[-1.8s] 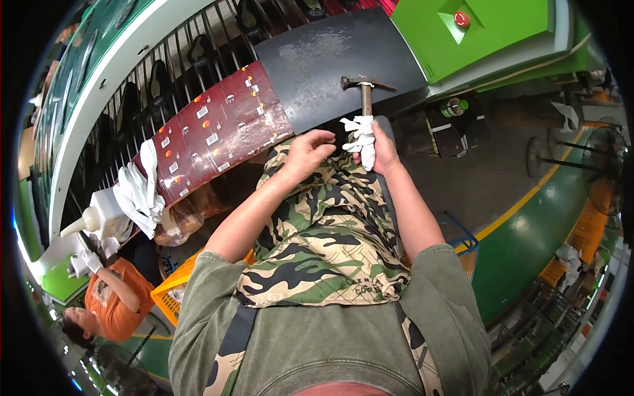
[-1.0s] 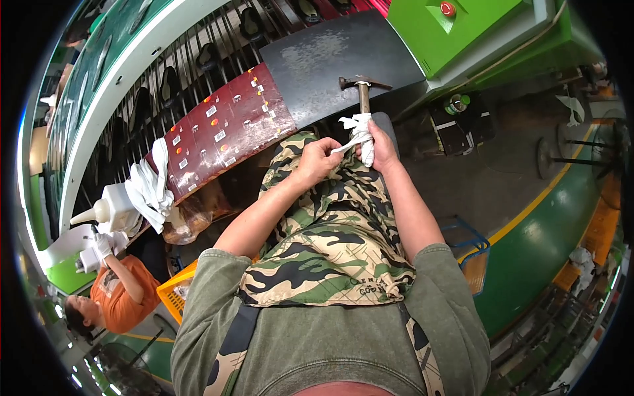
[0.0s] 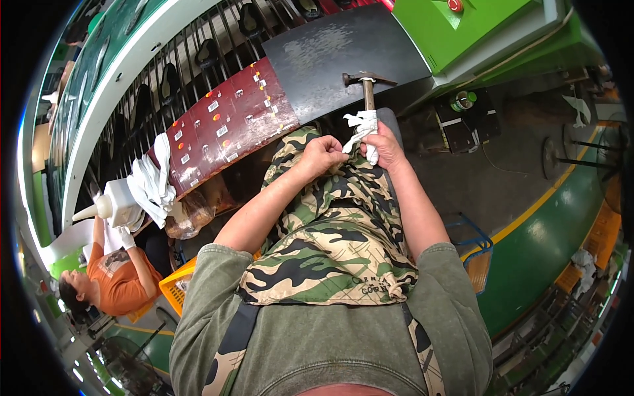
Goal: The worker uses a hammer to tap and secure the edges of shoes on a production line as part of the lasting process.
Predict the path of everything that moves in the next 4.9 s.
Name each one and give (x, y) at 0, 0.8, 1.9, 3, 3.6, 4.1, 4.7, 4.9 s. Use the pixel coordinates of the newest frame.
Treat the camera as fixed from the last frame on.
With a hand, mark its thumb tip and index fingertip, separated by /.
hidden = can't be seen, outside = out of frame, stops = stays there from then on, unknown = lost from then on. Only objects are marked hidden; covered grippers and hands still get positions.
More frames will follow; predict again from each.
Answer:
hammer with white cloth-wrapped handle: (369, 108) (370, 108) (364, 110) (363, 114) (360, 115) stops
left hand: (346, 155)/(342, 151) (337, 138)/(340, 142) (352, 142)/(347, 138) (336, 148)/(336, 143) (347, 162)/(353, 153) (348, 180)/(360, 170) (343, 161)/(335, 150) (346, 159)/(343, 153)
right hand: (364, 137)/(362, 125) (364, 136)/(362, 124) (372, 139)/(360, 119) (363, 138)/(362, 118) (358, 137)/(364, 122) (359, 157)/(361, 159) (353, 163)/(354, 162) (356, 159)/(358, 158)

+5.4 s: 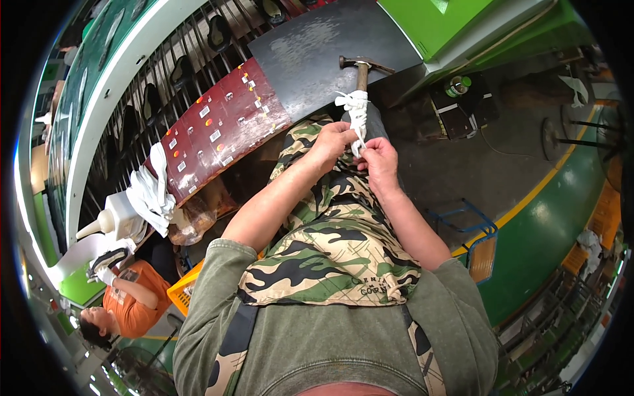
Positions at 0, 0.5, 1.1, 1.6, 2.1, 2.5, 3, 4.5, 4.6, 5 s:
hammer with white cloth-wrapped handle: (360, 96) (357, 95) (360, 93) (363, 92) (362, 94) (362, 96) (367, 99) (375, 103) (375, 103) (375, 97)
black lasted shoe with pale insole: (271, 10) (271, 10) (271, 10) (271, 10) (271, 10) (271, 10) (271, 10) (244, 2) (240, 2) (179, 44)
left hand: (359, 131)/(362, 132) (357, 137)/(362, 130) (344, 139)/(352, 126) (340, 119)/(341, 113) (345, 124)/(347, 121) (348, 127)/(350, 121) (314, 148)/(314, 140) (261, 18)/(259, 19) (259, 19)/(258, 20) (240, 74)/(234, 64)
right hand: (360, 149)/(363, 148) (363, 129)/(361, 127) (364, 121)/(360, 118) (367, 108)/(355, 106) (363, 106)/(350, 105) (360, 114)/(352, 109) (366, 109)/(355, 112) (363, 125)/(365, 119) (363, 125)/(365, 119) (361, 116)/(363, 112)

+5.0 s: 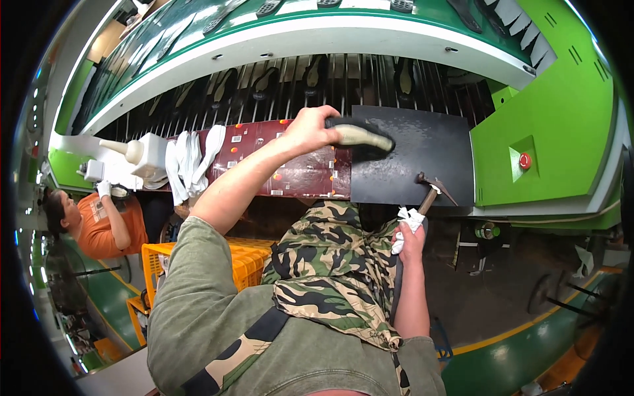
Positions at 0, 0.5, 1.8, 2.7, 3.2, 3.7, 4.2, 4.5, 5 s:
hammer with white cloth-wrapped handle: (421, 212) (447, 196) (454, 177) (451, 162) (434, 203) (402, 216) (427, 177) (418, 190) (441, 201)
black lasted shoe with pale insole: (359, 137) (386, 150) (385, 161) (350, 233) stops
left hand: (339, 135)/(338, 120) (400, 144)/(400, 129) (392, 162)/(394, 143) (364, 226)/(367, 225) (362, 227)/(365, 227) stops
right hand: (402, 221)/(404, 217) (429, 214)/(434, 207) (431, 201)/(440, 195) (432, 192)/(437, 187) (412, 230)/(421, 219) (397, 237)/(401, 232) (410, 210)/(417, 204) (413, 218)/(417, 213) (414, 223)/(419, 220)

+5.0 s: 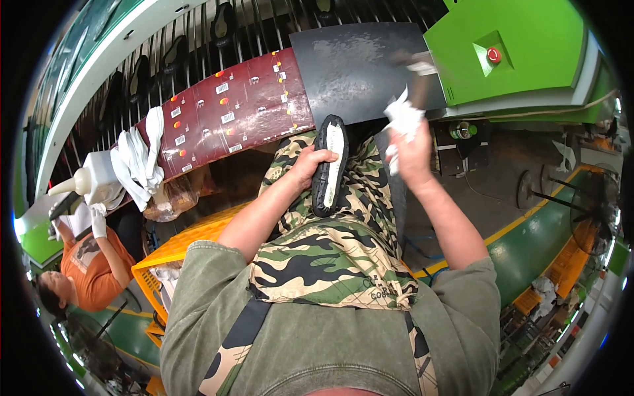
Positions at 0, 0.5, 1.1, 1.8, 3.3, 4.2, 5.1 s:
hammer with white cloth-wrapped handle: (414, 104) (370, 125) (422, 94) (432, 83) (422, 98) (355, 124) (384, 119)
black lasted shoe with pale insole: (329, 166) (328, 166) (304, 94) (326, 126) (324, 126) (309, 118) (321, 111)
left hand: (333, 157)/(336, 154) (333, 157)/(336, 154) (288, 93)/(291, 80) (317, 151)/(318, 137) (318, 149)/(319, 141) (307, 139)/(306, 129) (319, 133)/(317, 124)
right hand: (393, 133)/(396, 129) (374, 156)/(378, 148) (401, 124)/(406, 119) (406, 119)/(416, 108) (396, 125)/(403, 116) (363, 152)/(374, 142) (372, 147)/(381, 136)

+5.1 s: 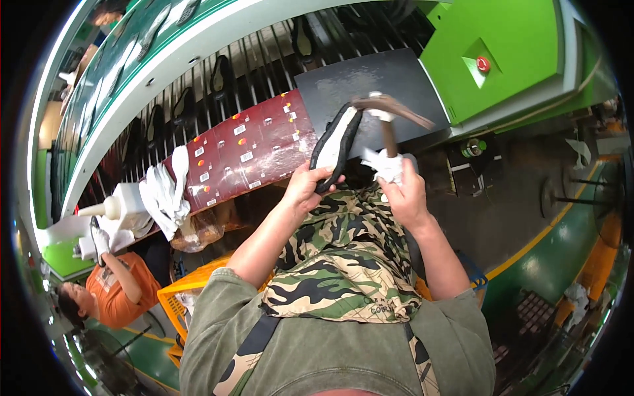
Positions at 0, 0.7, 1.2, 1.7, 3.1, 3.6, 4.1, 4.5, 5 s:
hammer with white cloth-wrapped handle: (391, 150) (395, 162) (394, 167) (394, 162) (412, 120) (411, 128) (375, 156) (386, 134) (379, 168)
black lasted shoe with pale insole: (335, 147) (261, 84) (242, 77) stops
black lasted shoe with pale insole: (302, 39) (302, 39) (317, 37) (303, 43) (335, 203) stops
left hand: (333, 168)/(332, 159) (261, 95)/(263, 98) (303, 59)/(294, 59) (293, 60)/(292, 61) (339, 180)/(344, 186) stops
right hand: (382, 178)/(390, 167) (386, 179)/(390, 174) (386, 182)/(388, 176) (385, 180)/(385, 172) (404, 146)/(407, 142) (389, 164)/(393, 155) (380, 179)/(383, 171) (383, 168)/(386, 158) (382, 191)/(386, 183)

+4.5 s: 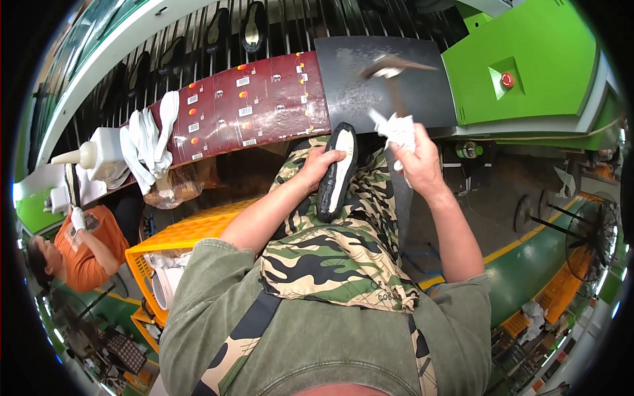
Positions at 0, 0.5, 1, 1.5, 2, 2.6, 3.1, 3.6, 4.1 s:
hammer with white cloth-wrapped handle: (400, 114) (381, 145) (390, 126) (401, 109) (380, 146) (401, 119) (426, 120) (406, 117) (398, 117)
black lasted shoe with pale insole: (337, 172) (335, 173) (336, 172) (336, 173) (333, 171) (331, 108) (332, 115) (332, 111) (332, 109)
left hand: (342, 154)/(344, 156) (341, 153)/(342, 153) (338, 152)/(340, 154) (331, 145)/(337, 153) (325, 137)/(334, 144) (304, 115)/(306, 102) (305, 125)/(304, 109) (306, 121)/(303, 109) (309, 119)/(304, 111)
right hand: (391, 147)/(394, 137) (382, 169)/(385, 162) (388, 152)/(392, 144) (390, 144)/(393, 139) (383, 170)/(385, 163) (396, 143)/(403, 136) (400, 143)/(408, 135) (398, 144)/(406, 133) (395, 142)/(402, 133)

